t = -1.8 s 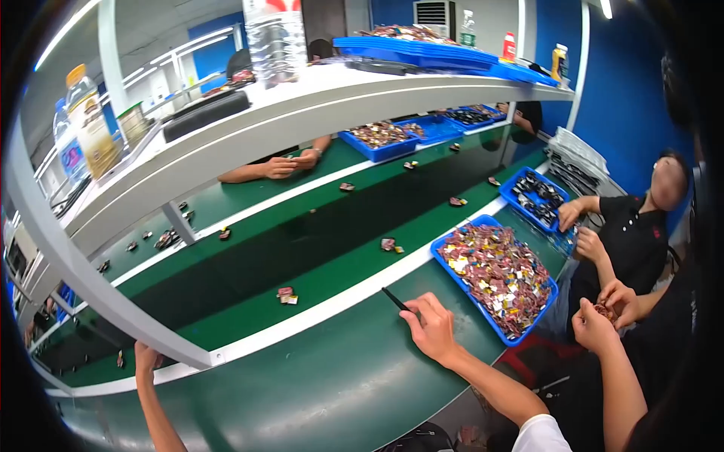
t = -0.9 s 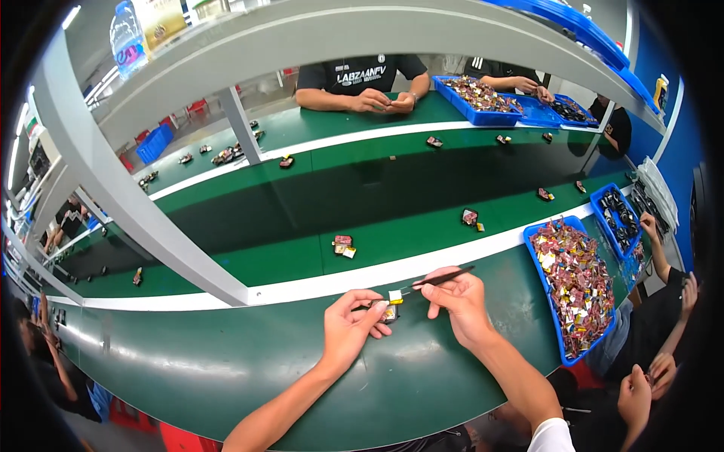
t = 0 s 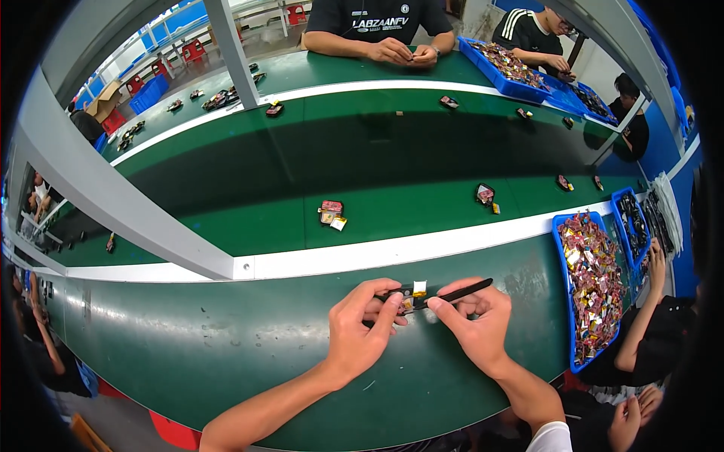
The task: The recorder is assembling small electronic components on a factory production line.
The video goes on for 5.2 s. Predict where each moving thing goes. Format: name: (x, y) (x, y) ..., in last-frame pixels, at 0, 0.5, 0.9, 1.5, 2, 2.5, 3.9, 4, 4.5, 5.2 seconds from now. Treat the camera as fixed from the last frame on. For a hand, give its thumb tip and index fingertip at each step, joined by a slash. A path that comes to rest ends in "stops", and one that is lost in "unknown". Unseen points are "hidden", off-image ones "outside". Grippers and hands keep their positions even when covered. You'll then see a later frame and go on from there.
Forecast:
black tweezers: (455, 294) (453, 291) (456, 292) (458, 311) (459, 305) (458, 314) (461, 289) (459, 288) (456, 287) (473, 288)
small black module with battery: (409, 299) (409, 302) (417, 300) (419, 303) (420, 305) (422, 305) (369, 242) stops
small black module with battery: (331, 214) (331, 214) (331, 214) (331, 214) (331, 214) (331, 214) (269, 236) (267, 237) (270, 242) (424, 301)
left hand: (396, 297)/(396, 286) (399, 299)/(398, 286) (397, 300)/(404, 285) (397, 300)/(404, 285) (399, 300)/(406, 288) (402, 301)/(408, 288) (263, 219)/(274, 213) (262, 219)/(272, 214) (253, 226)/(259, 225) (404, 286)/(405, 283)
right hand: (434, 301)/(444, 292) (432, 300)/(440, 293) (436, 301)/(441, 295) (431, 313)/(441, 310) (432, 314)/(441, 310) (430, 319)/(440, 313) (445, 289)/(454, 284) (445, 290)/(453, 285) (441, 287)/(448, 283) (458, 293)/(464, 285)

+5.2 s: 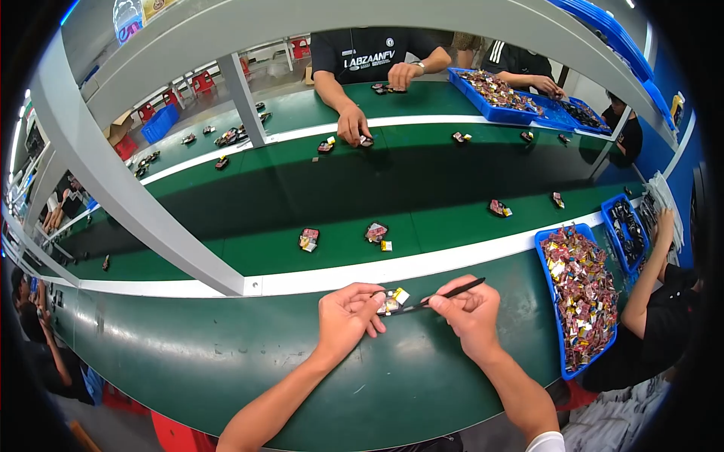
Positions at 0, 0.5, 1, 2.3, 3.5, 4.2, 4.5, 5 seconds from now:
black tweezers: (449, 294) (435, 312) (431, 317) (433, 312) (432, 314) (427, 314) (423, 321) (422, 329)
small black module with battery: (391, 301) (385, 302) (379, 295) (371, 299) (368, 302) (364, 303) (359, 301) (354, 301)
left hand: (382, 295)/(384, 293) (387, 302)/(388, 297) (385, 299)/(383, 290) (383, 306)/(382, 296) (379, 309)/(387, 301) stops
right hand: (433, 299)/(439, 291) (416, 316)/(423, 311) (412, 318)/(420, 317) (416, 315)/(423, 308) (411, 318)/(417, 316) (408, 319)/(415, 313) (404, 325)/(414, 329) (401, 327)/(405, 327)

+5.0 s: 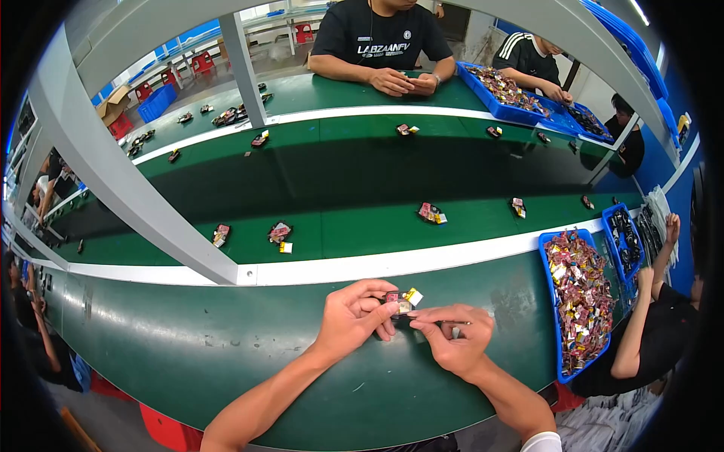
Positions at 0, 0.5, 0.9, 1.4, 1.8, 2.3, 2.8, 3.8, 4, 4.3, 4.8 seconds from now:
black tweezers: (439, 322) (424, 330) (420, 328) (442, 309) (444, 296) (431, 300) (436, 293) (430, 305) (430, 302) stops
small black module with battery: (402, 302) (402, 304) (405, 305) (402, 293) (279, 226) stops
small black module with battery: (281, 234) (281, 234) (281, 234) (281, 234) (260, 244) (243, 252) (355, 299) (390, 306) (390, 308) (393, 307) (398, 306)
left hand: (393, 303)/(396, 290) (392, 302)/(390, 290) (390, 299)/(388, 292) (387, 275)/(385, 269) (280, 206)/(267, 201) (235, 230)/(234, 222) (344, 279)/(335, 277) (382, 304)/(379, 292) (384, 306)/(380, 292) (386, 307)/(383, 294) (379, 302)/(386, 289)
right hand: (417, 319)/(422, 320) (412, 323)/(410, 326) (412, 324)/(410, 327) (426, 306)/(431, 305) (428, 296)/(438, 291) (416, 301)/(424, 297) (425, 300)/(431, 292) (413, 310)/(420, 302) (413, 308)/(419, 300) (415, 308)/(420, 301) (419, 307)/(422, 301)

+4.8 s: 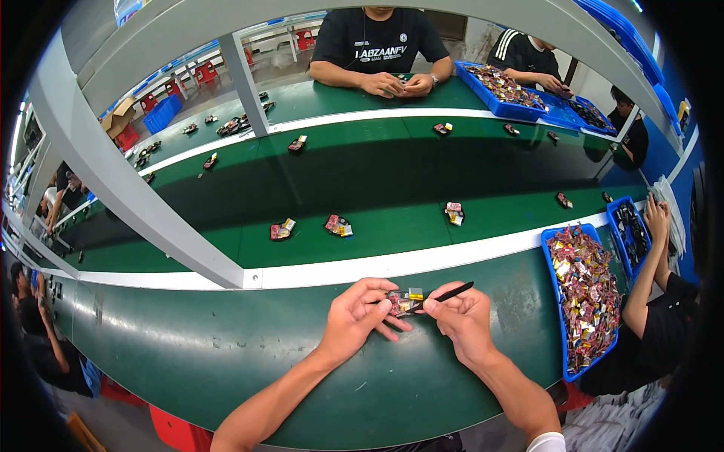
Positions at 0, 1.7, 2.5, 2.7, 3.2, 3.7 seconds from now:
black tweezers: (443, 296) (439, 317) (430, 329) (425, 333) (453, 291) (441, 294)
small black module with battery: (404, 302) (400, 304) (395, 305) (394, 310) (295, 242) (295, 242)
small black module with battery: (338, 226) (338, 226) (338, 226) (338, 226) (338, 226) (271, 240)
left hand: (388, 301)/(395, 287) (388, 303)/(391, 290) (397, 307)/(394, 292) (400, 304)/(395, 292) (328, 212)/(316, 212) (264, 224)/(254, 224)
right hand: (428, 304)/(430, 298) (415, 318)/(423, 314) (414, 324)/(416, 326) (414, 324)/(413, 327) (436, 292)/(444, 293) (425, 298)/(433, 298)

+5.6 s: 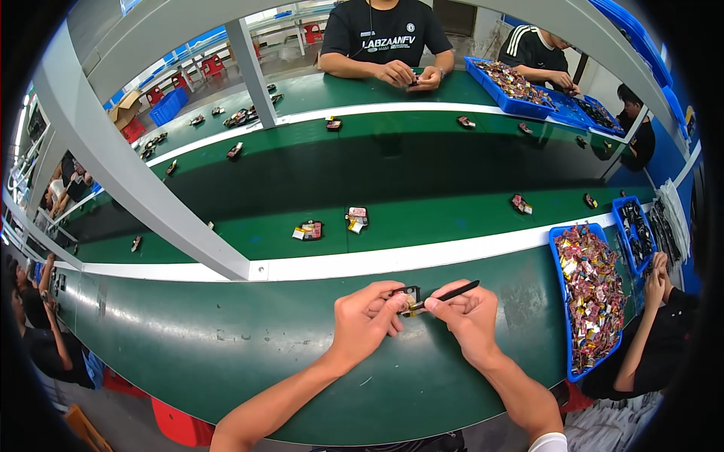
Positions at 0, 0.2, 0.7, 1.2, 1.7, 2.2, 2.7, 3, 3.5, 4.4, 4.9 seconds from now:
black tweezers: (449, 294) (451, 296) (449, 301) (448, 309) (450, 306) (453, 301) (447, 299) (448, 300) (447, 305) (438, 324) (456, 284)
small black module with battery: (407, 301) (408, 300) (408, 297) (403, 292) (404, 292) (410, 299) (411, 303) (409, 301) (408, 302) (408, 304) (376, 233)
left hand: (399, 297)/(400, 287) (399, 294)/(404, 287) (398, 293)/(403, 286) (396, 289)/(397, 279) (400, 292)/(400, 280) (399, 294)/(404, 285) (403, 299)/(410, 290) (400, 297)/(406, 287) (399, 297)/(405, 289) (401, 296)/(404, 289) (377, 215)/(368, 218)
right hand: (430, 302)/(434, 297) (430, 303)/(435, 298) (428, 304)/(436, 299) (428, 308)/(436, 305) (431, 306)/(437, 307) (429, 304)/(435, 300) (427, 304)/(434, 300) (428, 305)/(434, 301) (427, 308)/(434, 304) (421, 318)/(422, 319) (445, 285)/(452, 285)

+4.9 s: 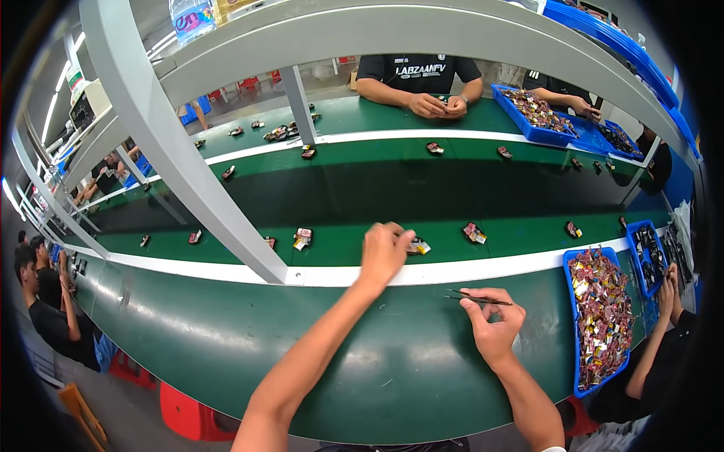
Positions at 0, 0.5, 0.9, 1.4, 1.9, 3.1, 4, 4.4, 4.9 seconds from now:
black tweezers: (480, 298) (477, 301) (480, 299) (483, 284) (482, 286) (465, 310) (469, 302) (472, 307) (469, 311)
small black module with battery: (302, 238) (339, 255) (374, 270) (421, 288) (421, 296) (433, 299) stops
left hand: (413, 234)/(404, 236) (304, 232)/(307, 227) (312, 232)/(313, 227) (414, 281)/(414, 282) (415, 290)/(416, 284) (425, 294)/(424, 290) (426, 300)/(430, 287) (427, 298)/(434, 290) (426, 298)/(435, 291)
right hand: (469, 299)/(475, 299) (465, 302)/(470, 303) (466, 301)/(476, 311) (471, 286)/(476, 290) (469, 287)/(475, 280) (448, 313)/(456, 306) (452, 307)/(457, 300) (452, 310)/(459, 306) (448, 314)/(455, 310)

